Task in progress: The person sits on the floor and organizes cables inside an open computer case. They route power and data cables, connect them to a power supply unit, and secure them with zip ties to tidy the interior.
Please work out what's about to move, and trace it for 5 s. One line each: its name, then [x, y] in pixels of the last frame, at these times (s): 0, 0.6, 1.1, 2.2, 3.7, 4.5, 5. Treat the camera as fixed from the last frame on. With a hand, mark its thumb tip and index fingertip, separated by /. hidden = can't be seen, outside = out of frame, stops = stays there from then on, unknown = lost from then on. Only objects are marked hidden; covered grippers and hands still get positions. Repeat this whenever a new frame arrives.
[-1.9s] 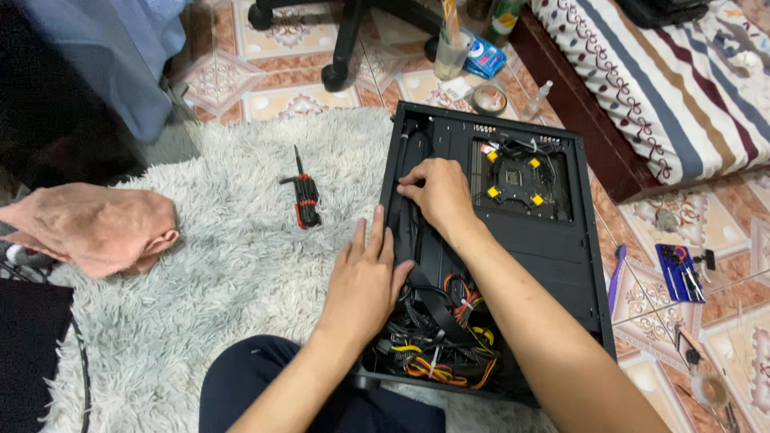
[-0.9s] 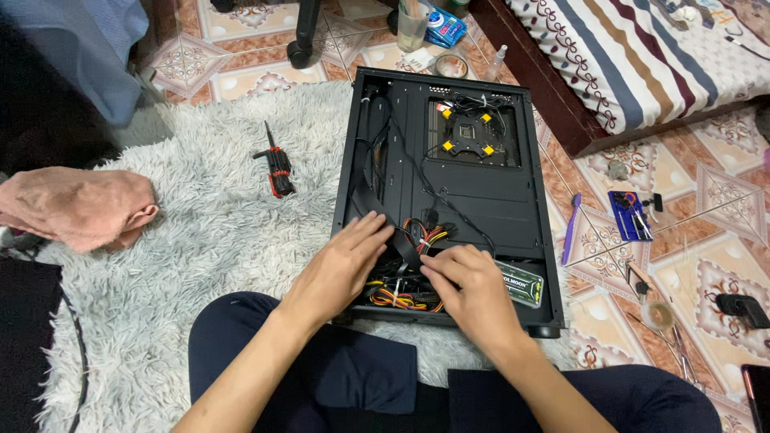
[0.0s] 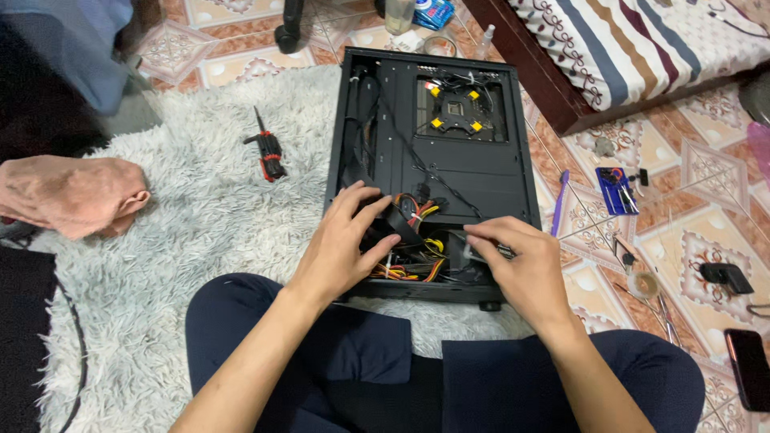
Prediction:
flat black ribbon cable: [401, 225] [391, 225] [389, 229] [376, 186] [382, 197] [398, 210] [416, 256]
left hand: [396, 238]/[390, 199] [407, 240]/[398, 236] [395, 247]/[372, 217] [362, 194]/[360, 200] [372, 196]/[382, 188] [364, 221]/[374, 205] [369, 227]/[366, 237]
right hand: [470, 238]/[462, 230] [489, 247]/[481, 235] [406, 242]/[405, 226] [392, 206]/[405, 203] [384, 224]/[389, 234] [439, 219]/[436, 245] [452, 263]/[434, 249]

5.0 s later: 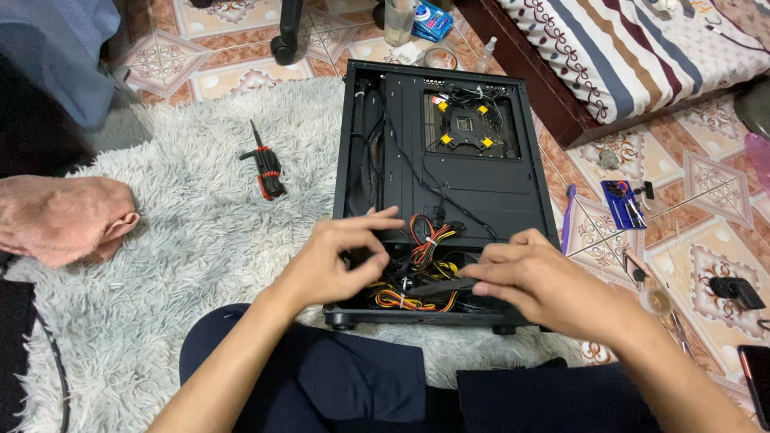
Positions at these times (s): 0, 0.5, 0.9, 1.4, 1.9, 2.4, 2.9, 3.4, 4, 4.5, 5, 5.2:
flat black ribbon cable: [436, 287] [403, 253] [398, 252] [415, 315] [420, 333] [411, 279] [382, 255] [387, 261] [398, 268] [388, 287] [393, 281] [393, 276]
left hand: [384, 257]/[381, 268] [394, 302]/[386, 282] [378, 284]/[381, 274] [363, 279]/[379, 265] [379, 291]/[391, 281] [384, 310]/[390, 296] [375, 313]/[363, 305] [375, 289]/[384, 287] [397, 305]/[401, 307] [395, 302]/[393, 315] [390, 294]/[396, 302] [390, 294]/[388, 308]
right hand: [475, 295]/[453, 278] [431, 232]/[413, 218] [417, 217]/[416, 209] [452, 335]/[454, 361] [458, 365]/[419, 357] [433, 247]/[416, 241] [387, 208]/[401, 226] [387, 226]/[394, 227] [392, 274]/[414, 301] [397, 271]/[411, 301] [406, 264]/[409, 294] [408, 264]/[420, 299]

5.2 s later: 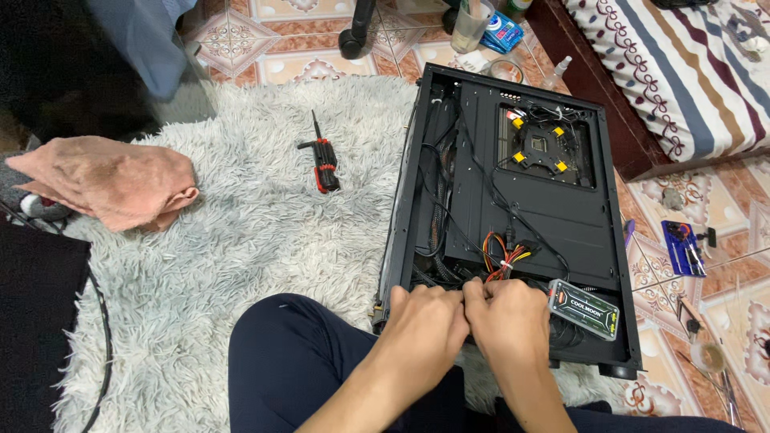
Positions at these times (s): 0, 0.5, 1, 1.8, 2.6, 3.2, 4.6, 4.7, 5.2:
flat black ribbon cable: [461, 292] [457, 298] [452, 292] [454, 272] [428, 283] [439, 290] [442, 273] stops
left hand: [462, 313]/[456, 326] [476, 313]/[467, 276] [471, 301]/[464, 265] [493, 273]/[474, 266] [408, 308]/[416, 307] [433, 301]/[431, 293] [433, 260]/[438, 260] [426, 261]/[428, 261] [432, 269]/[446, 260]
right hand: [476, 282]/[483, 321] [471, 280]/[471, 300] [467, 277]/[468, 310] [546, 349]/[538, 332] [465, 294]/[465, 304] [479, 287]/[449, 280] [466, 283]/[475, 283] [464, 295]/[469, 269] [461, 279]/[463, 287]

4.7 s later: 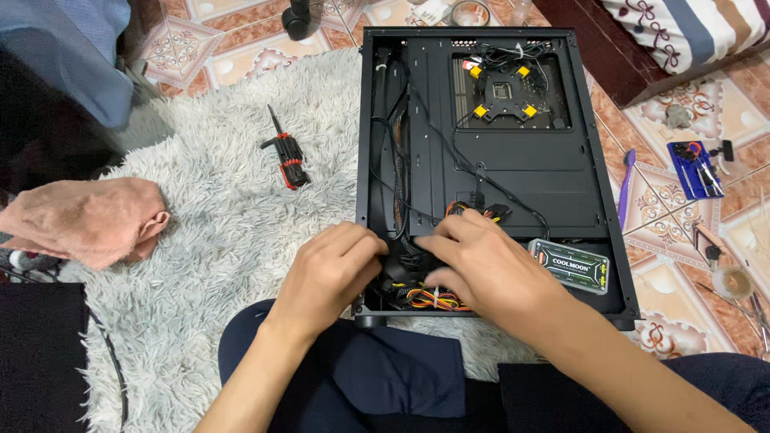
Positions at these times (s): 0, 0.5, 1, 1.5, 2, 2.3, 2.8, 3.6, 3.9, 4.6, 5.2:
flat black ribbon cable: [407, 259] [406, 259] [423, 262] [422, 266] [421, 259] [422, 255] [426, 259] [438, 274] stops
Coolmoon fan controller hub: [570, 265] [570, 265] [570, 265] [570, 265] [570, 265] [570, 265] [570, 265] [570, 265] [570, 265] [563, 266] [554, 265]
left hand: [378, 252]/[378, 252] [386, 259]/[396, 248] [406, 265]/[396, 264] [412, 281]/[415, 268] [411, 274]/[416, 263] [409, 267]/[411, 254] [408, 274]/[409, 256] [406, 224]/[400, 208] [421, 284]/[398, 226] [521, 255]/[497, 189] [521, 257]/[495, 195]
right hand: [425, 279]/[429, 250] [422, 262]/[428, 269] [456, 259]/[449, 257] [517, 315]/[506, 295] [512, 315]/[504, 296] [510, 310]/[501, 291] [541, 325]/[534, 307] [644, 294]/[648, 294] [675, 291]/[654, 273] [582, 299]/[580, 246] [586, 286]/[567, 254]

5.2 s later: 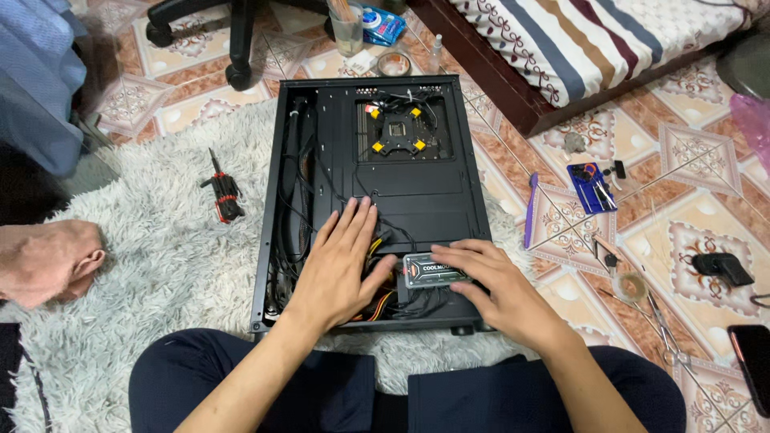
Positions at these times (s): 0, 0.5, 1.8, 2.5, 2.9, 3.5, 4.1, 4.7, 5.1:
Coolmoon fan controller hub: [436, 271] [443, 272] [444, 274] [444, 274] [443, 273] [441, 273] [439, 271] [445, 267] [449, 277]
left hand: [396, 263]/[376, 211] [385, 254]/[360, 218] [336, 226]/[335, 193] [270, 222]/[271, 211] [272, 220]/[271, 215] [256, 217]/[263, 210] [303, 303]/[260, 253] [315, 314]/[285, 244] [320, 292]/[293, 238]
right hand: [452, 285]/[432, 258] [467, 275]/[463, 242] [488, 243]/[485, 229] [484, 241]/[488, 219] [445, 294]/[437, 260] [449, 291]/[437, 264] [418, 313]/[415, 312] [420, 308]/[411, 318] [422, 316]/[424, 311]

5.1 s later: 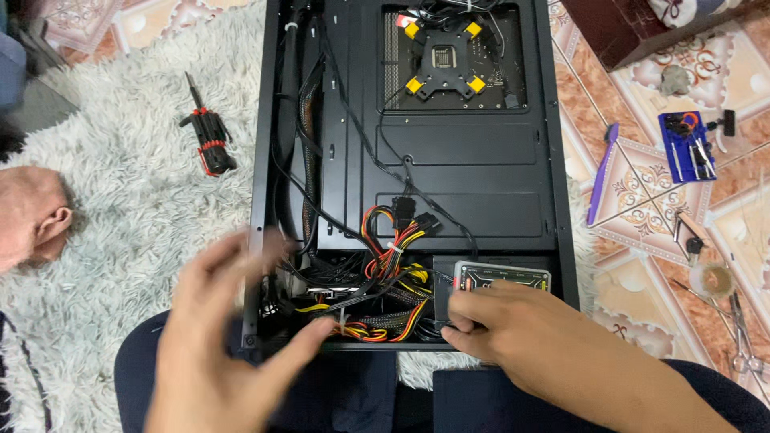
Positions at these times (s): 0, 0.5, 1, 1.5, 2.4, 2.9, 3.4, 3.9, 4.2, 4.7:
Coolmoon fan controller hub: [500, 283] [505, 292] [499, 294] [510, 304] stops
left hand: [325, 324]/[285, 244] [434, 323]/[433, 337] [407, 342]/[395, 345] [427, 362]/[429, 335] [467, 360]/[458, 344] [446, 345]/[449, 333] [351, 409]/[361, 379] [339, 310]/[353, 263] [329, 339]/[340, 280] [346, 342]/[327, 278]
right hand: [461, 337]/[464, 329] [484, 338]/[447, 347] [487, 327]/[479, 350] [453, 357]/[448, 347] [519, 372]/[520, 345] [497, 380]/[502, 346] [394, 342]/[369, 298] [354, 345]/[329, 299] [376, 285]/[359, 261] [369, 347]/[351, 318]

